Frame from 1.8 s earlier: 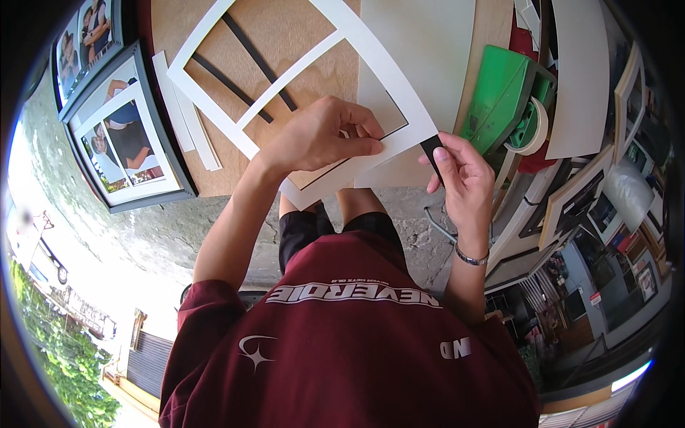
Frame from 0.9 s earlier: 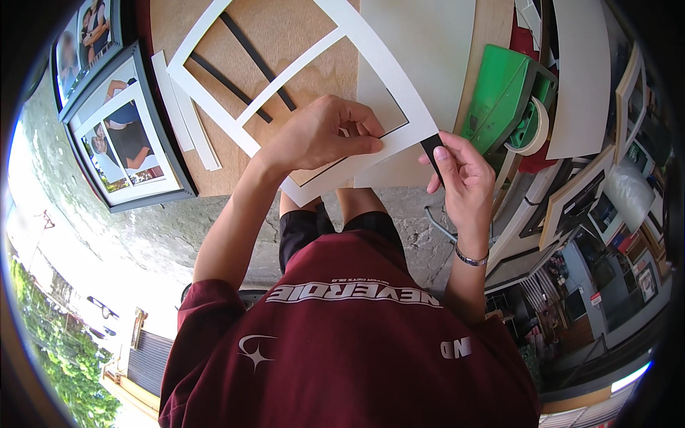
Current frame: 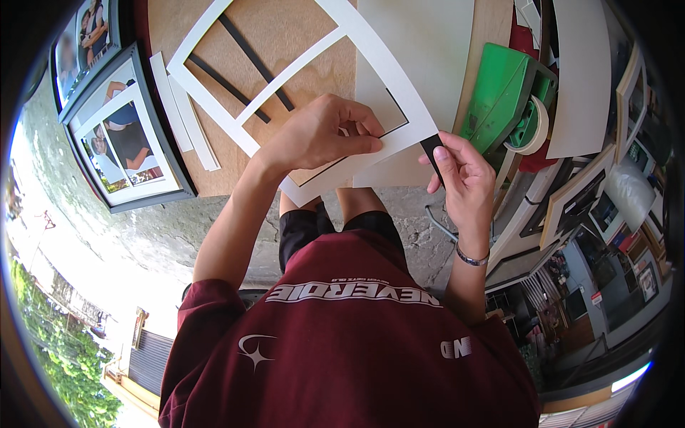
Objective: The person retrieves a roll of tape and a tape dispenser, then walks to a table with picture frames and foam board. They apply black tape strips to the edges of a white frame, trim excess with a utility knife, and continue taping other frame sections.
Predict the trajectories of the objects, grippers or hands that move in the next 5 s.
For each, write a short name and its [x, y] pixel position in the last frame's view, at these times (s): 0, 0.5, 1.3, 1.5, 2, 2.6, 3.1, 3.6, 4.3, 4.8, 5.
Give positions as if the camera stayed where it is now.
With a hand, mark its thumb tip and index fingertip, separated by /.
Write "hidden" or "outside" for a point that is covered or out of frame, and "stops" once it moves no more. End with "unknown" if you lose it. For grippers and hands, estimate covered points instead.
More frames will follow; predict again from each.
wide black strip: [435, 158] [435, 158] [428, 106] stops
right hand: [437, 146]/[433, 132] [439, 145]/[434, 132] [361, 175]/[361, 168] [368, 148]/[364, 149] [368, 146]/[367, 150] [346, 176]/[347, 172] [336, 182]/[335, 179] [336, 181]/[335, 179] [336, 180]/[335, 179] [354, 161]/[357, 158] [356, 161]/[360, 159]

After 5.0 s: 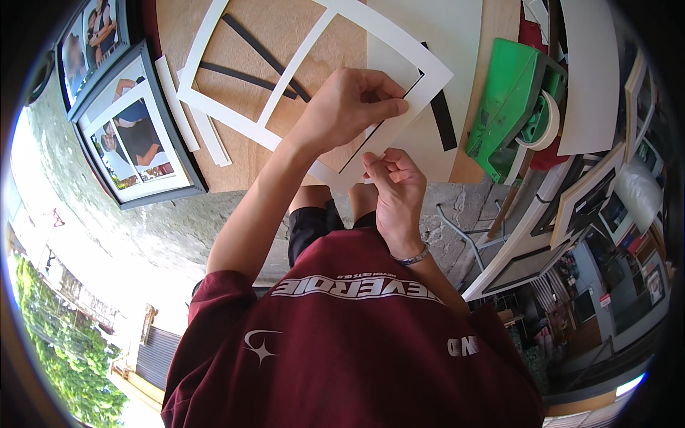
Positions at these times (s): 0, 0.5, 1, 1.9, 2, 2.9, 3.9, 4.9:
white two-window mat frame: [316, 70] [312, 75] [311, 76] [305, 72] [305, 76] [303, 87] [296, 99] [278, 99]
left hand: [404, 107]/[398, 102] [382, 137]/[375, 129] [387, 136]/[379, 129] [383, 127]/[375, 122] [383, 127]/[375, 122] [407, 87]/[395, 78] [401, 88]/[392, 87] [381, 64]/[372, 66]
right hand: [367, 157]/[372, 154] [376, 156]/[386, 150] [376, 159]/[386, 155] [374, 159]/[381, 153] [376, 154]/[384, 144] [410, 97]/[408, 89] [403, 109]/[409, 107] [413, 99]/[426, 82]

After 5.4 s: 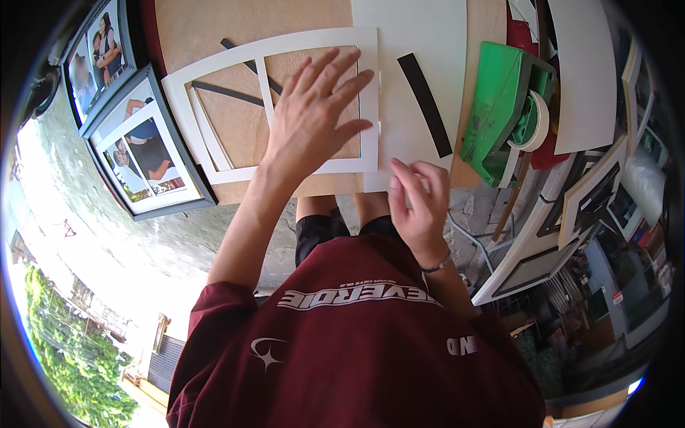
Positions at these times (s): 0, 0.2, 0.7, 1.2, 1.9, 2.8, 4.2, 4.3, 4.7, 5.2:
yellow utility knife: hidden hidden [562, 102] [562, 102] [562, 102] [562, 102] [562, 102] [562, 102] [558, 91] [591, 175]
left hand: [365, 119]/[368, 72] [367, 131]/[373, 75] [330, 182]/[332, 146] [340, 171]/[340, 154] [345, 165]/[342, 138] [349, 177]/[350, 158] [371, 128]/[354, 121] [373, 126]/[357, 89] [377, 131]/[376, 68] [381, 122]/[377, 73]
right hand: [396, 182]/[397, 159] [530, 172]/[535, 159] [546, 122]/[549, 104] [556, 212]/[559, 195] [378, 156]/[388, 147] [391, 157]/[388, 156] [560, 147]/[560, 133] [552, 137]/[559, 117] [550, 103]/[565, 87] [578, 177]/[589, 157]

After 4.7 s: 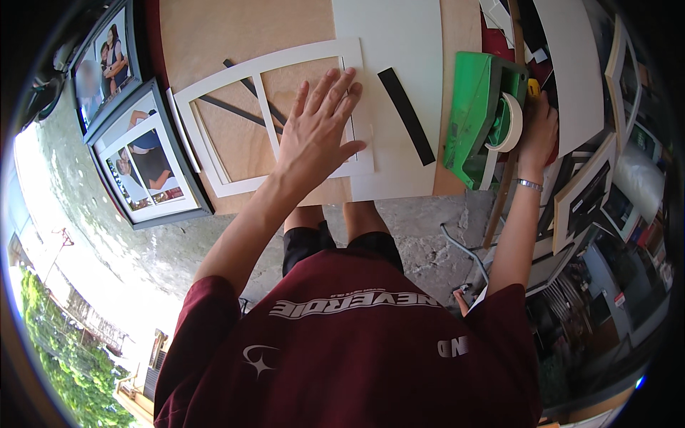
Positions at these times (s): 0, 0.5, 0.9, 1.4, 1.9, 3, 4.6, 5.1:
yellow utility knife: [534, 93] [568, 165] [399, 126] [366, 113] [364, 116] [366, 143] [503, 216] [528, 134]
left hand: [363, 143]/[360, 84] [366, 134]/[361, 88] [368, 134]/[362, 89] [369, 137]/[363, 91] [368, 135]/[364, 90] [370, 136]/[364, 91] [347, 158]/[343, 123] [304, 206]/[302, 192]
right hand: [532, 107]/[546, 91] [561, 175]/[571, 154] [395, 152]/[414, 124] [375, 136]/[391, 107] [374, 144]/[389, 114] [374, 169]/[390, 141] [487, 222]/[507, 209] [527, 144]/[541, 134]

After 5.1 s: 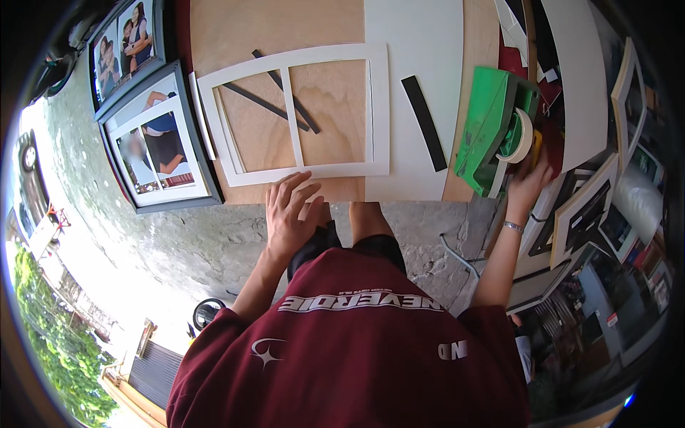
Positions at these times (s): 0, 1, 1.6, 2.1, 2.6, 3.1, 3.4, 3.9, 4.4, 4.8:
white two-window mat frame: [296, 113] [285, 124] [247, 143] [223, 187] [300, 158] [297, 151] [264, 190] [241, 214] [244, 210] [312, 166]
black strip with white back: hidden [205, 150] [205, 150] [205, 150] [205, 150] [205, 150] [205, 150] [209, 140] [194, 102] [406, 151]
left hand: [317, 200]/[317, 185] [312, 205]/[309, 186] [148, 187]/[153, 178] [168, 249]/[179, 244] [229, 177]/[237, 159] [208, 115]/[217, 109] [157, 205]/[165, 195] [146, 240]/[150, 229] [145, 229]/[152, 217] [211, 114]/[222, 108]
right hand: [533, 159]/[547, 150] [349, 44]/[350, 43] [150, 62]/[138, 27] [285, 120]/[297, 106] [361, 110]/[350, 134] [364, 105]/[348, 128] [308, 103]/[309, 96] [230, 113]/[227, 114] [276, 71]/[267, 62] [445, 138]/[450, 119]

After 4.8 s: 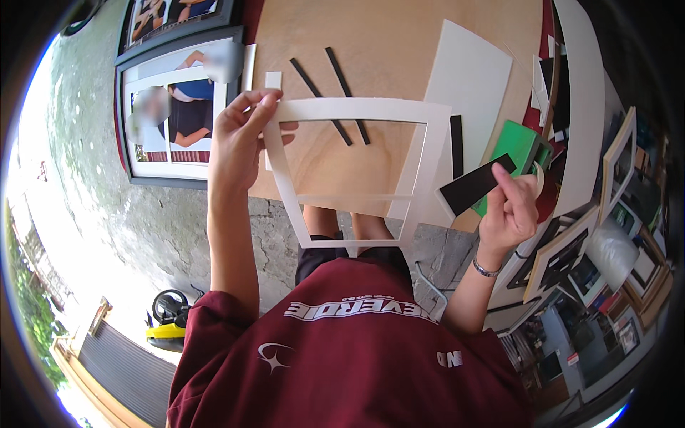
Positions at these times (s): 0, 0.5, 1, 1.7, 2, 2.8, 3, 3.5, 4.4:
white two-window mat frame: [353, 177] [373, 157] [373, 157] [367, 156] stops
black strip with white back: [476, 184] [443, 193] [437, 198] [430, 157] [429, 154] stops
left hand: [270, 96]/[278, 95] [417, 159]/[412, 149] [433, 175]/[423, 168] [414, 147]/[421, 121] [413, 155]/[424, 128] stops
right hand: [488, 178]/[497, 164] [434, 192]/[448, 180] [424, 197]/[428, 181] [419, 181]/[422, 176] [420, 176]/[424, 173] [422, 174]/[427, 171] [422, 174]/[426, 171] [421, 174]/[423, 174] [419, 172]/[415, 174]

